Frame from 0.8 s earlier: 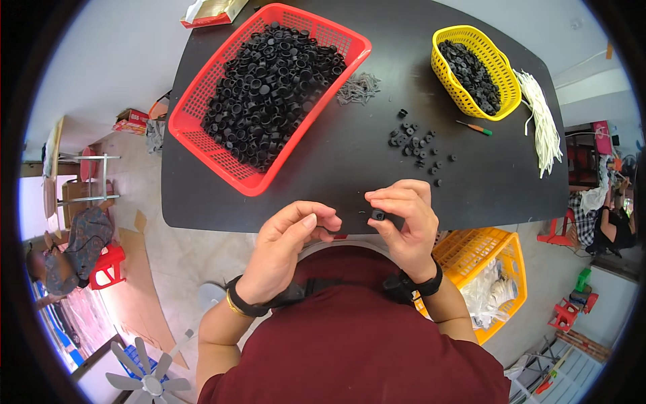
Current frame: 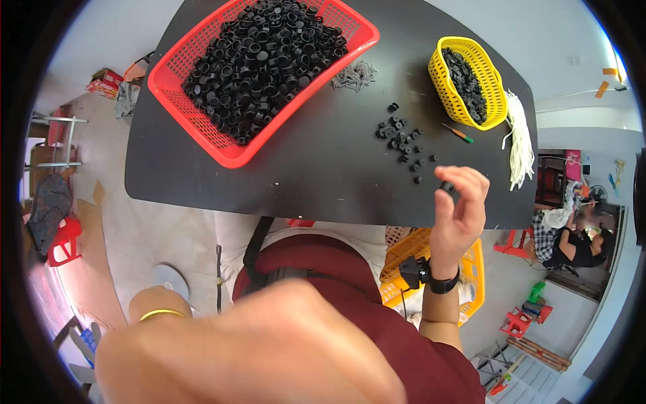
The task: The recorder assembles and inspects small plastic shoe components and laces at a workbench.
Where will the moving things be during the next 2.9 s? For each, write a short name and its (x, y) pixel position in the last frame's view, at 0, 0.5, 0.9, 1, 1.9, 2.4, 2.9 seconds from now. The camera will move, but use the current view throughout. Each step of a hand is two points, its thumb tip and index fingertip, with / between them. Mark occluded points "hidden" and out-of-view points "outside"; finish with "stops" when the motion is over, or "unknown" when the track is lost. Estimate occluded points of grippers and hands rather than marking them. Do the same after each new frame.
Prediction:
small black plastic piece: (448, 189) (414, 97) (410, 90) (411, 90) (418, 90) stops
left hand: (245, 396)/(277, 389) (238, 390)/(241, 373) (285, 398)/(246, 359) (325, 178)/(324, 191) (356, 179)/(359, 187) (268, 174)/(275, 166) (166, 194)/(173, 182)
right hand: (429, 188)/(442, 176) (419, 101)/(420, 100) (417, 90)/(417, 83) (413, 96)/(414, 93) (369, 189)/(376, 178) (358, 146)/(359, 140) (372, 173)/(379, 160)

